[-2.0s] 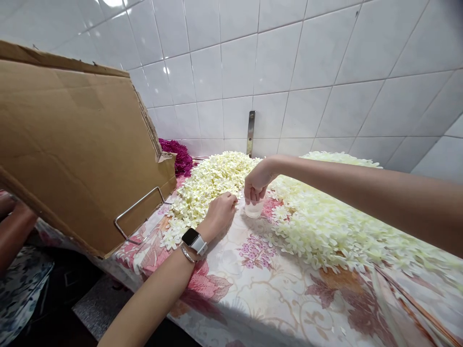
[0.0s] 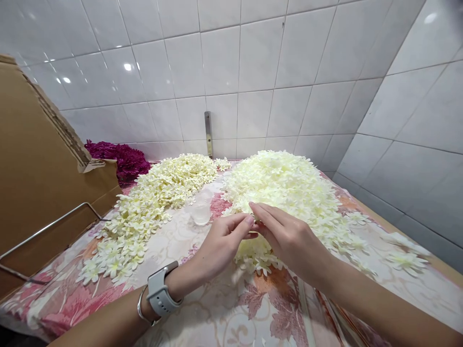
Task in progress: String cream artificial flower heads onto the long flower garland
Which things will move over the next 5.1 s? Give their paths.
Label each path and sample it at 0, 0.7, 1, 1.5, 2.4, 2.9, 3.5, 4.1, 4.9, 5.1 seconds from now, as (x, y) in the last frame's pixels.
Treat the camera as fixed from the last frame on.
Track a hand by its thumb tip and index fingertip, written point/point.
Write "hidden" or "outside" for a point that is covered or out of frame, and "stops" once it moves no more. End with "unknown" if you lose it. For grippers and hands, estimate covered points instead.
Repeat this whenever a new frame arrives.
left hand: (257, 218)/(269, 234) (243, 207)/(247, 211) (245, 207)/(249, 210) (255, 215)/(263, 219) (244, 205)/(249, 206) (245, 206)/(252, 211) (255, 216)/(255, 221) (257, 221)/(254, 221) (252, 218)/(248, 218) (257, 222)/(253, 219)
right hand: (261, 222)/(243, 211) (277, 193)/(293, 215) (273, 197)/(263, 196) (256, 220)/(249, 205) (273, 201)/(294, 223) (274, 203)/(279, 221) (260, 222)/(254, 216) (260, 223)/(259, 224) (271, 209)/(269, 207) (260, 222)/(259, 223)

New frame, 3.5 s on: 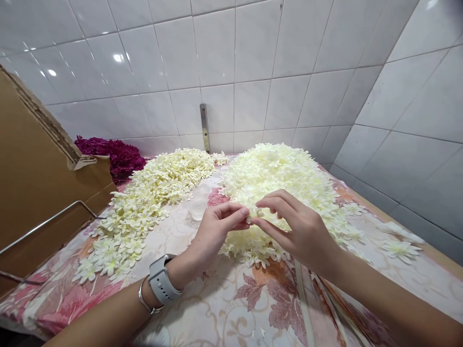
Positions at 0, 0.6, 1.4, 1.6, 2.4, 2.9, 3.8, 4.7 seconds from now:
right hand: (258, 216)/(252, 210) (258, 217)/(257, 218) (269, 203)/(267, 201) (258, 216)/(257, 217) (260, 210)/(258, 216) (258, 215)/(254, 216) (270, 203)/(266, 201) (275, 191)/(279, 184)

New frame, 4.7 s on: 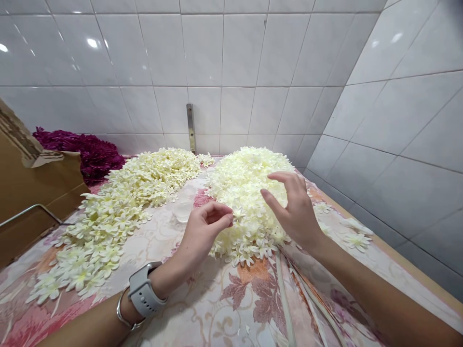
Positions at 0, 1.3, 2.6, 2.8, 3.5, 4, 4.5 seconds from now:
cream artificial flower head: (237, 213) (239, 217) (240, 215) (240, 215) (245, 218) (242, 221) (247, 222)
left hand: (238, 216)/(233, 216) (240, 219)/(234, 215) (240, 219)/(239, 218) (240, 216)/(236, 213) (249, 223)/(247, 225) (243, 217)/(243, 225) (248, 225)/(248, 222)
right hand: (260, 192)/(263, 186) (242, 221)/(245, 227) (242, 220)/(237, 220) (244, 216)/(245, 223) (245, 219)/(250, 234) (241, 222)/(252, 234) (246, 215)/(255, 237)

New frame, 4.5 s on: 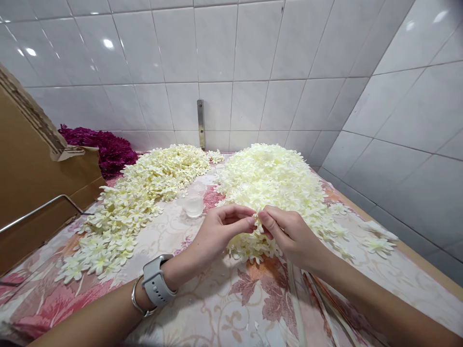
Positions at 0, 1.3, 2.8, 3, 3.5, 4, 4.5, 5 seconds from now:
cream artificial flower head: (258, 219) (254, 216) (253, 220) (246, 216) (251, 212) (255, 213) (247, 212) (254, 213)
left hand: (259, 222)/(259, 219) (256, 218)/(261, 222) (251, 218)/(255, 224) (243, 214)/(244, 221) (245, 212)/(249, 221) (254, 219)/(256, 221) (243, 211)/(246, 219) (255, 218)/(254, 218)
right hand: (257, 212)/(266, 235) (258, 221)/(264, 236) (262, 220)/(270, 237) (269, 208)/(277, 226) (265, 211)/(266, 215) (258, 217)/(260, 228) (275, 203)/(279, 204) (257, 220)/(257, 230)

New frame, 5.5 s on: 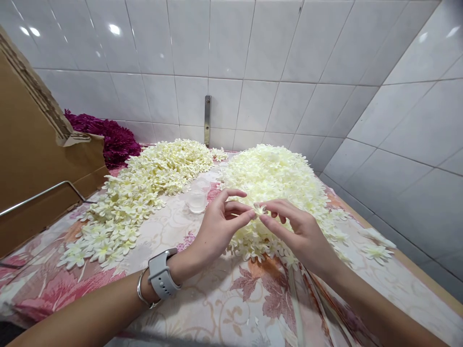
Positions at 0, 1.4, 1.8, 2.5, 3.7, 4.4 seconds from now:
cream artificial flower head: (259, 210) (265, 217) (262, 211) (260, 217) (274, 213) (262, 207)
thin white threading needle: (239, 215) hidden hidden (241, 217) (260, 216) hidden
left hand: (256, 212)/(247, 199) (267, 223)/(267, 220) (263, 216)/(259, 214) (257, 215)/(256, 225) (271, 221)/(272, 219) (260, 211)/(258, 212)
right hand: (260, 217)/(259, 214) (267, 218)/(276, 232) (265, 218)/(262, 224) (266, 219)/(270, 223) (270, 220)/(298, 245) (277, 203)/(293, 213)

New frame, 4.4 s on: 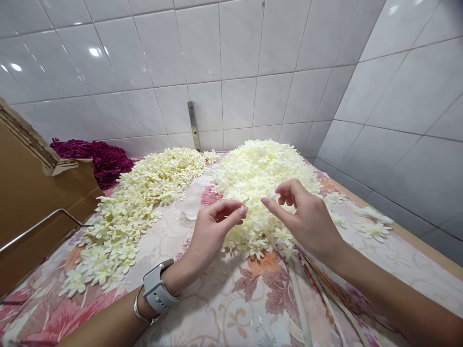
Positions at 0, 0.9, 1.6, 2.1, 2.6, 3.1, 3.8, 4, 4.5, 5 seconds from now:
cream artificial flower head: (250, 205) (260, 207) (253, 211) (264, 206) (266, 201) (252, 213) (265, 214) (257, 212) (255, 220) hidden
left hand: (248, 210)/(247, 211) (255, 220)/(257, 221) (249, 209)/(248, 215) (238, 200)/(235, 207) (242, 204)/(238, 210) (251, 213)/(250, 218) (262, 226)/(264, 220) (258, 222)/(260, 215) (251, 219)/(256, 229) (224, 188)/(230, 192)
right hand: (265, 199)/(281, 207) (257, 211)/(281, 236) (259, 209)/(266, 231) (260, 208)/(254, 202) (264, 203)/(261, 198) (256, 215)/(254, 213) (259, 216)/(277, 241) (257, 216)/(264, 237) (252, 225)/(264, 241) (273, 198)/(285, 212)

